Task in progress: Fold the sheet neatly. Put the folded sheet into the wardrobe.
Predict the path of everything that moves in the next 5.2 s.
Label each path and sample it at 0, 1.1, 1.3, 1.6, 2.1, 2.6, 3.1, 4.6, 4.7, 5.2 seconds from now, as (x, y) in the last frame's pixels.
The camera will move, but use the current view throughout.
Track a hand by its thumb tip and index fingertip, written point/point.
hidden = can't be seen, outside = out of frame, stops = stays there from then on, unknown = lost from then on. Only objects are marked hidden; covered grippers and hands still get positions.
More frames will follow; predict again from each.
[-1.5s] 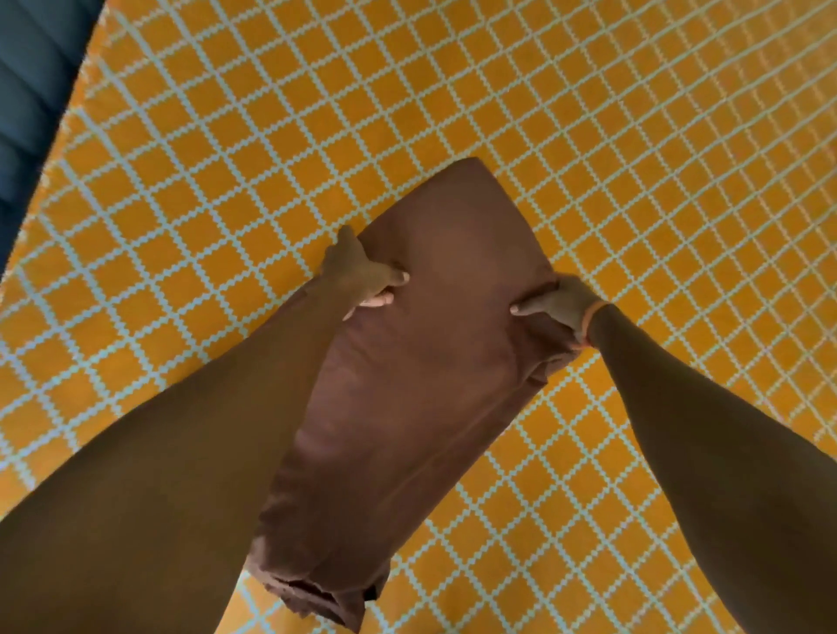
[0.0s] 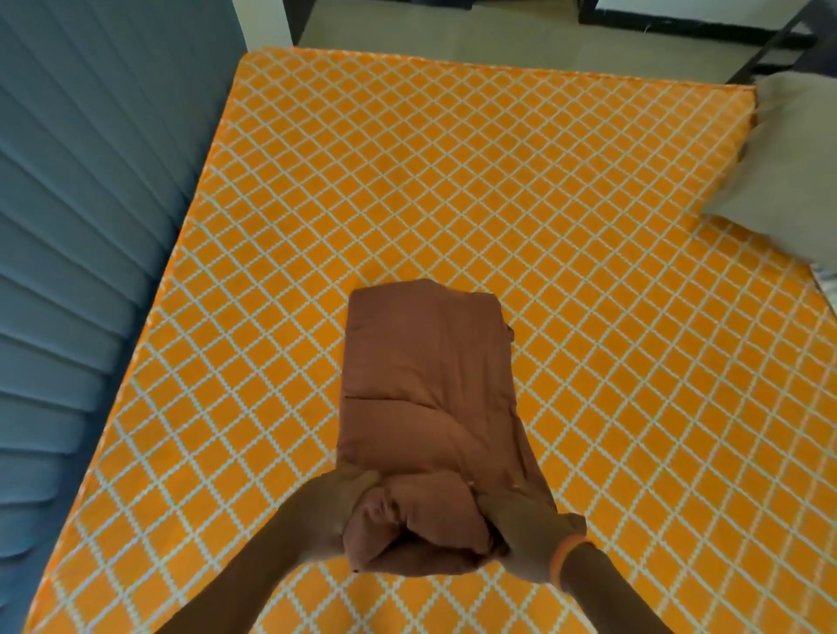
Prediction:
brown sheet: (429, 425) (421, 343) (420, 343) (418, 359) (547, 529) outside hidden outside outside outside
left hand: (381, 534)/(392, 491) (363, 311)/(341, 321) (364, 316)/(332, 340) (378, 362)/(372, 381) (469, 507)/(465, 506) outside unknown
right hand: (489, 539)/(459, 492) (395, 325)/(415, 294) (413, 324)/(449, 288) (460, 356)/(492, 350) (646, 549)/(628, 531) outside unknown

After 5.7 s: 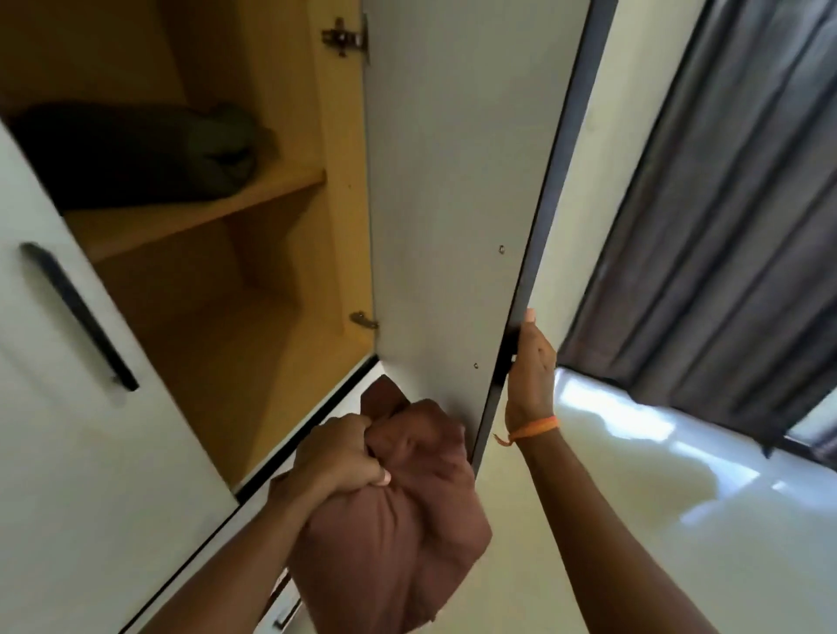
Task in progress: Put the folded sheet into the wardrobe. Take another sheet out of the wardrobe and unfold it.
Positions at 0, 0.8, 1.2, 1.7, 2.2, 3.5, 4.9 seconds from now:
brown sheet: (390, 523) (360, 459) (414, 388) (452, 387) (335, 388) outside outside
pale wardrobe door, right-hinged: (460, 203) (520, 161) stops
pale wardrobe door, left-hinged: (79, 444) (79, 444) outside outside outside hidden hidden
left hand: (393, 476)/(378, 436) (348, 371)/(365, 359) (180, 367)/(172, 366) (259, 382)/(231, 386) (190, 469)/(195, 495) outside (110, 181)/(98, 210)
right hand: (530, 310)/(501, 347) (355, 388)/(371, 363) (418, 345)/(437, 333) (441, 338)/(456, 326) (328, 336)/(352, 325) outside (163, 188)/(143, 156)

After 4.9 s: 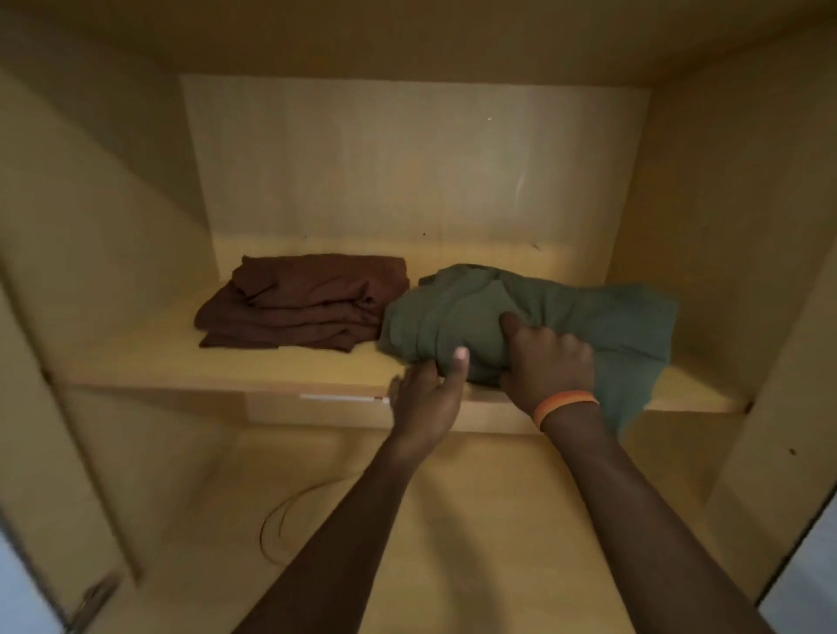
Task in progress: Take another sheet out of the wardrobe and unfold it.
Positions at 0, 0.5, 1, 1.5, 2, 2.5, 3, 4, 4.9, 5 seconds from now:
olive green sheet: (530, 327) (548, 482) outside outside outside outside outside outside hidden hidden
pale wardrobe door, left-hinged: (24, 588) (24, 588) (24, 588) (24, 588) (24, 588) (24, 588) outside outside hidden hidden
left hand: (466, 349)/(453, 359) (487, 506)/(365, 507) outside outside outside unknown
right hand: (509, 366)/(512, 331) (510, 562)/(499, 471) outside outside outside outside outside outside unknown

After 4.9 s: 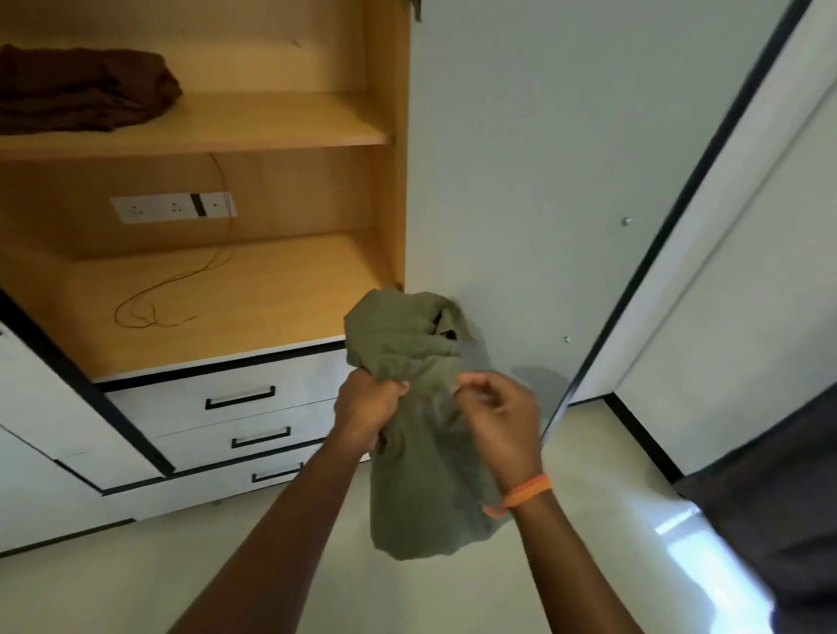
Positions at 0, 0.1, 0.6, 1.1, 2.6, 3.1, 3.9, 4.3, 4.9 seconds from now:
olive green sheet: (421, 425) (428, 434) (316, 503) (192, 529) (161, 465) (211, 443) (485, 453) outside outside
pale wardrobe door, right-hinged: (562, 183) (562, 183) (505, 232) (291, 197) (266, 157) (277, 151) (348, 213) hidden hidden
left hand: (412, 380)/(394, 372) (419, 393)/(391, 384) (312, 465)/(282, 458) (131, 492)/(111, 492) (90, 405)/(72, 400) (166, 376)/(154, 371) (477, 394)/(484, 380) (768, 612)/(775, 596) unknown
right hand: (454, 390)/(454, 383) (545, 366)/(570, 362) (494, 356)/(517, 375) (182, 330)/(221, 314) (153, 241)/(181, 227) (143, 264)/(173, 219) (576, 439)/(557, 442) outside unknown

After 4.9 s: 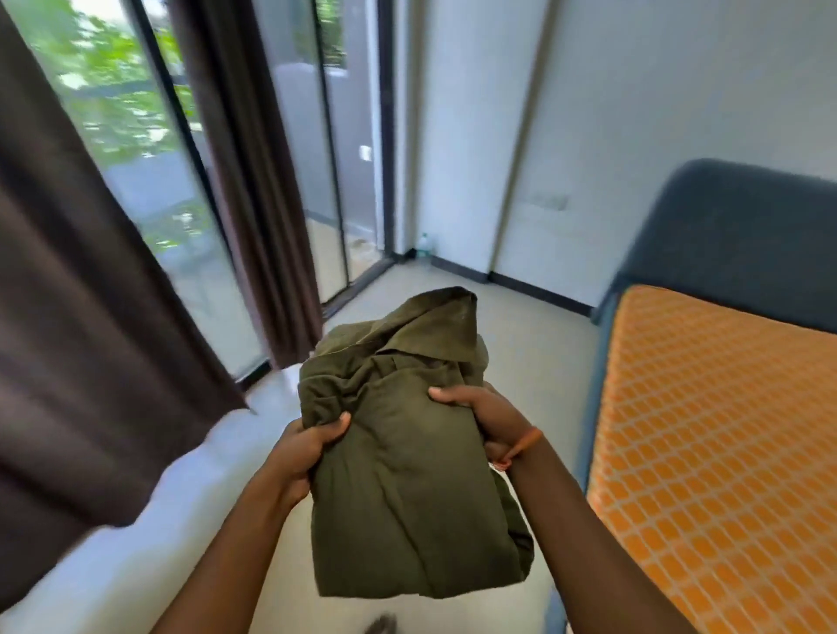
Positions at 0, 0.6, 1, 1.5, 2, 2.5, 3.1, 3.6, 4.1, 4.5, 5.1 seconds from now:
olive green sheet: (408, 451) (615, 429) (698, 452) (782, 453) (706, 469) (706, 469) (712, 480) (733, 455) (755, 405) (749, 404) (728, 454)
left hand: (355, 417)/(349, 415) (649, 298)/(647, 323) (753, 318)/(742, 339) (762, 287)/(778, 283) (647, 381)/(653, 380) (686, 424)/(692, 425) (734, 510)/(733, 514) (828, 468)/(775, 444) (798, 415)/(798, 417) (765, 372)/(836, 364) (739, 431)/(747, 444)
right hand: (428, 397)/(418, 392) (620, 334)/(626, 323) (739, 333)/(741, 331) outside (708, 555)/(703, 538) (746, 530)/(742, 525) (798, 574)/(814, 620) (737, 458)/(735, 454) outside outside (785, 506)/(778, 504)

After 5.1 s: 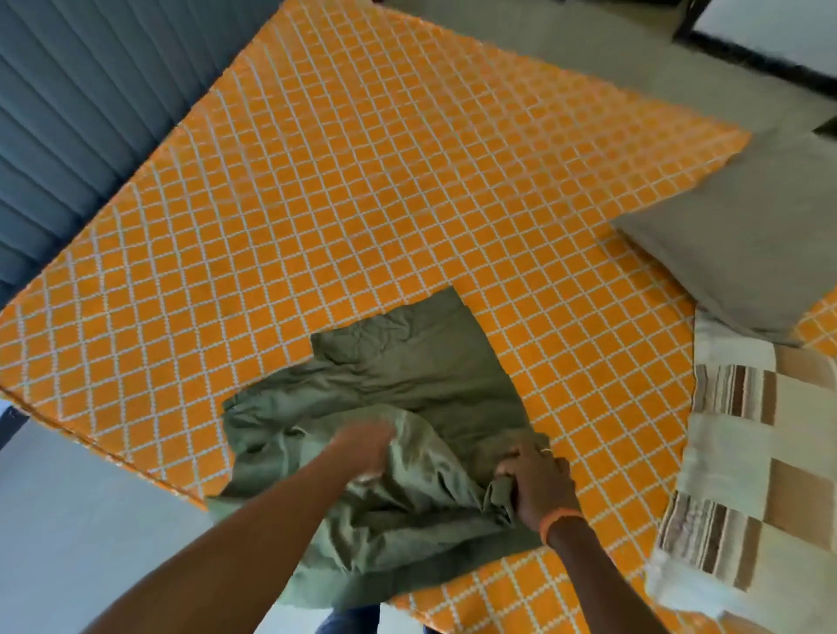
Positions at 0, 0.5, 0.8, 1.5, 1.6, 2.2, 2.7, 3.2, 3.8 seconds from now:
olive green sheet: (392, 444) (412, 431) (411, 411) (405, 367) (402, 364) (424, 379) (460, 388) (462, 382) (473, 379)
left hand: (382, 458)/(392, 436) (479, 412)/(519, 377) (456, 350)/(453, 335) (433, 422)/(419, 399) (437, 435)/(438, 400) (433, 418)/(413, 402) (435, 478)/(417, 417) (417, 533)/(417, 486) (415, 510)/(423, 502)
right hand: (506, 481)/(495, 475) (514, 503)/(510, 501) (524, 423)/(523, 416) (461, 376)/(454, 401) (459, 370)/(452, 380) (559, 406)/(573, 408) (579, 482)/(605, 476) (552, 516)/(552, 522) (542, 497)/(536, 508)

